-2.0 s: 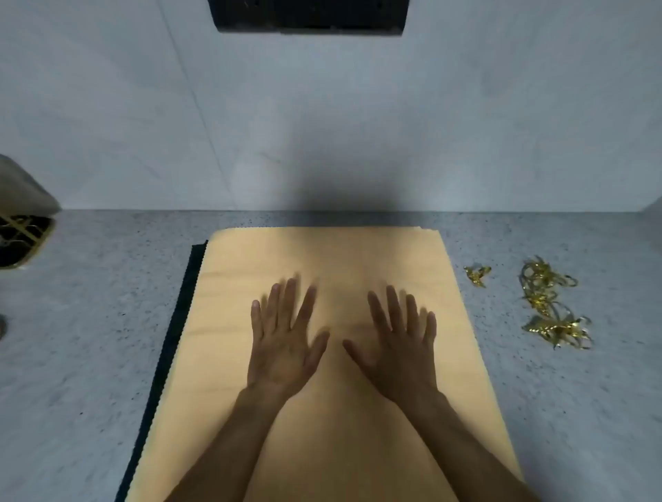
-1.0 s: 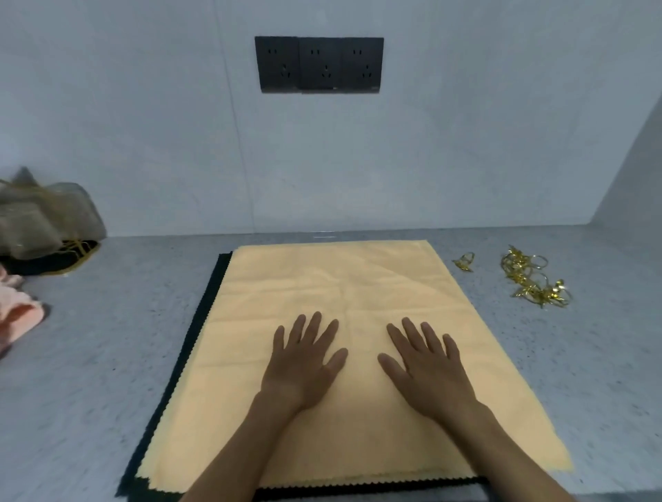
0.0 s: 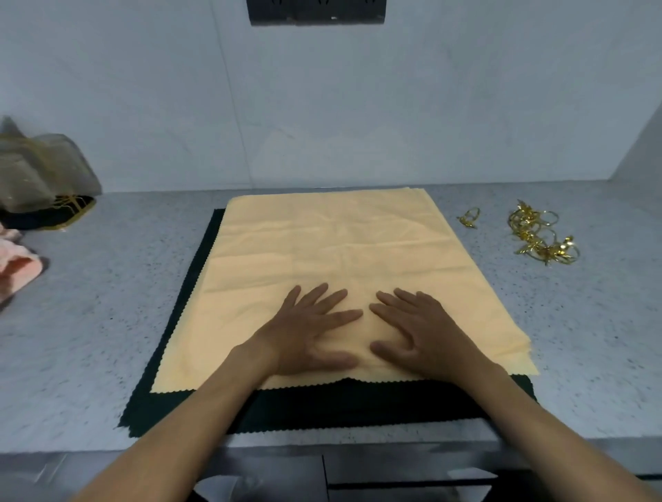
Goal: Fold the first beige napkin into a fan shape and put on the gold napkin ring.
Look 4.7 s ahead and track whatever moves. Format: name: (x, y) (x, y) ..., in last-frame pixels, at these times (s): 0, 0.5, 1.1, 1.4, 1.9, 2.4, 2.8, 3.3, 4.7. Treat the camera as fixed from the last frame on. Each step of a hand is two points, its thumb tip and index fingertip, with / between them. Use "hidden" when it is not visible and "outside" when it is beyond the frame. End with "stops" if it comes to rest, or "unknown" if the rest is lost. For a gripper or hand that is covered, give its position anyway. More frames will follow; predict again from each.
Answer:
beige cloth napkin: (339, 277) (338, 276) (339, 276) (338, 278) (339, 275) (343, 274) (350, 323) (342, 303) (337, 317)
left hand: (356, 361)/(363, 310) (350, 365)/(354, 341) (369, 359)/(358, 333) (350, 346)/(360, 330) (361, 328)/(356, 317) (269, 322)/(291, 335) (265, 325)/(256, 333) (295, 366)/(315, 361) (230, 262)/(231, 258)
right hand: (373, 343)/(368, 299) (391, 360)/(386, 351) (394, 355)/(389, 332) (409, 349)/(386, 321) (415, 315)/(403, 314) (457, 319)/(444, 328) (473, 315)/(471, 323) (406, 363)/(403, 362) (429, 254)/(427, 256)

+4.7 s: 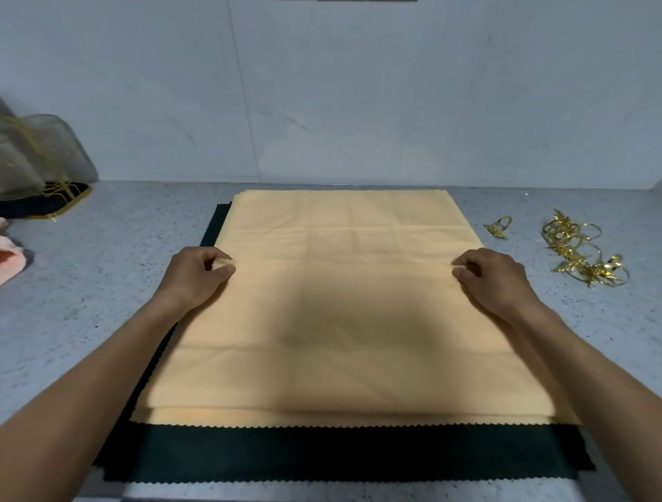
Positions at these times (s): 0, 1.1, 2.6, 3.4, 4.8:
beige cloth napkin: (346, 329) (360, 326) (369, 328) (363, 327) (375, 335)
left hand: (231, 266)/(233, 262) (310, 402)/(334, 359) (220, 279)/(217, 275) (221, 266)/(221, 267) (259, 309)/(259, 312)
right hand: (456, 268)/(453, 270) (441, 409)/(413, 375) (329, 379)/(333, 352) (325, 379)/(327, 342) (323, 372)/(325, 358)

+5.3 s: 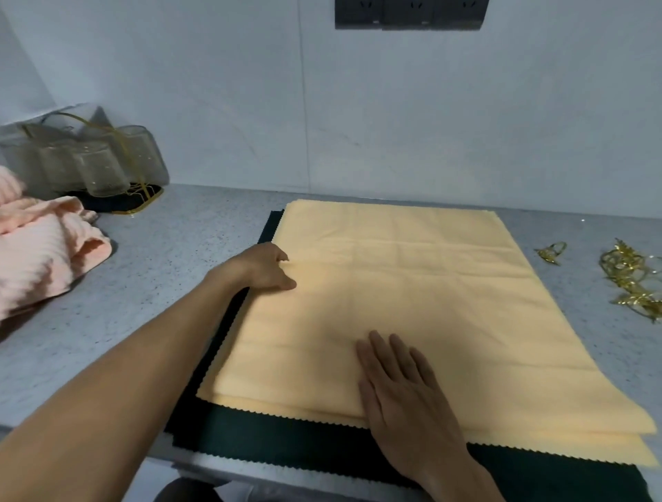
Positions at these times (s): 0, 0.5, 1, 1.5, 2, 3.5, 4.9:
beige cloth napkin: (414, 342) (424, 353) (421, 355) (421, 352) (420, 354) (417, 356) (418, 361)
left hand: (296, 284)/(289, 270) (372, 344)/(368, 355) (254, 411)/(259, 392) (231, 411)/(231, 401) (238, 392)/(245, 391) (408, 395)/(400, 337) (412, 401)/(398, 342)
right hand: (368, 377)/(365, 356) (399, 319)/(399, 322) (396, 366)/(383, 365) (399, 372)/(390, 374) (396, 375)/(390, 376) (371, 293)/(377, 271) (455, 396)/(456, 394)

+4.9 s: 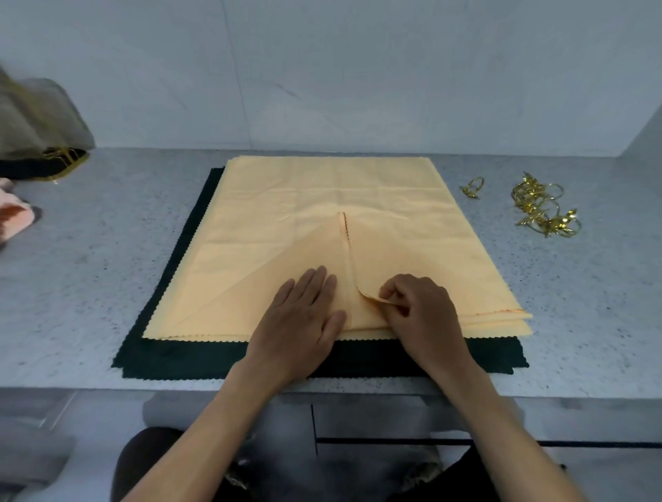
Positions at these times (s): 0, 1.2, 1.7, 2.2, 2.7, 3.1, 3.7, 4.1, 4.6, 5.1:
beige cloth napkin: (350, 282) (342, 282) (349, 283) (346, 281) (363, 279) (359, 287) (354, 284) (354, 282) (360, 278) (360, 277)
left hand: (342, 310)/(334, 269) (357, 313)/(359, 274) (367, 324)/(360, 277) (359, 322)/(372, 313) (418, 310)/(398, 310) (305, 303)/(312, 272) (254, 299)/(292, 295) (266, 293)/(288, 297) (296, 254)/(283, 280) (296, 257)/(299, 241)
right hand: (383, 308)/(382, 304) (360, 257)/(355, 262) (407, 266)/(418, 242) (457, 293)/(471, 298) (427, 282)/(427, 264) (396, 307)/(388, 274) (383, 331)/(367, 334) (368, 330)/(373, 336) (354, 303)/(372, 319) (358, 301)/(375, 312)

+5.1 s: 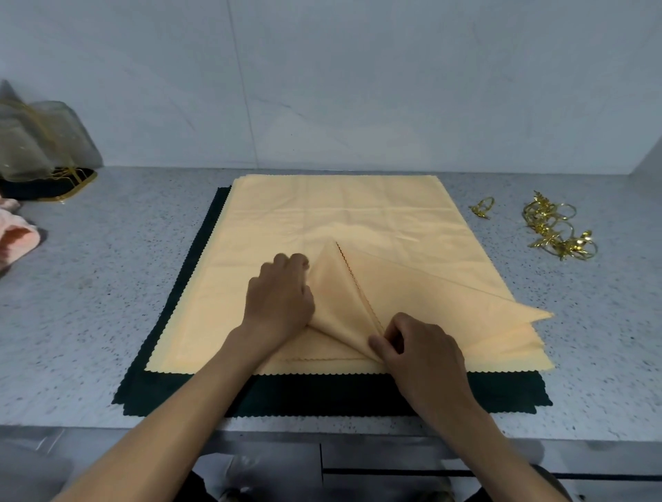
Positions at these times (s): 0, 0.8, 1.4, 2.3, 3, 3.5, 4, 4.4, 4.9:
beige cloth napkin: (370, 305) (374, 306) (377, 304) (366, 310) (352, 302) (349, 300) (365, 313) (366, 315) (371, 315)
left hand: (303, 282)/(307, 265) (372, 362)/(383, 351) (396, 363)/(398, 365) (356, 376)/(353, 372) (352, 360)/(352, 350) (345, 345)/(351, 346) (299, 296)/(308, 279) (330, 336)/(332, 318) (367, 297)/(361, 268)
right hand: (369, 331)/(387, 343) (386, 333)/(384, 346) (479, 301)/(480, 290) (457, 289)/(442, 291) (384, 269)/(380, 253) (379, 256)/(378, 238) (409, 305)/(415, 287) (389, 323)/(389, 309) (388, 333)/(390, 328)

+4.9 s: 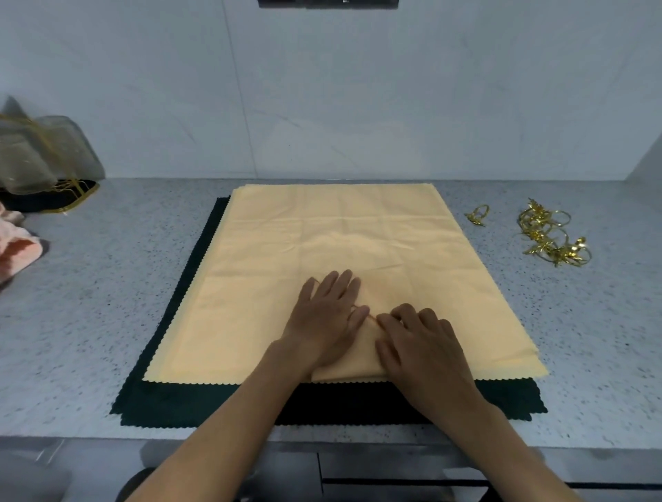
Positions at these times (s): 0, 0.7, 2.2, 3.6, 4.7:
beige cloth napkin: (366, 323) (365, 323) (365, 313) (388, 343) (390, 333)
left hand: (362, 306)/(357, 276) (351, 299)/(342, 269) (333, 307)/(326, 318) (388, 347)/(368, 308) (392, 339)/(385, 331)
right hand: (383, 341)/(385, 336) (379, 330)/(386, 287) (398, 335)/(404, 342) (410, 378)/(404, 360) (410, 323)/(419, 320)

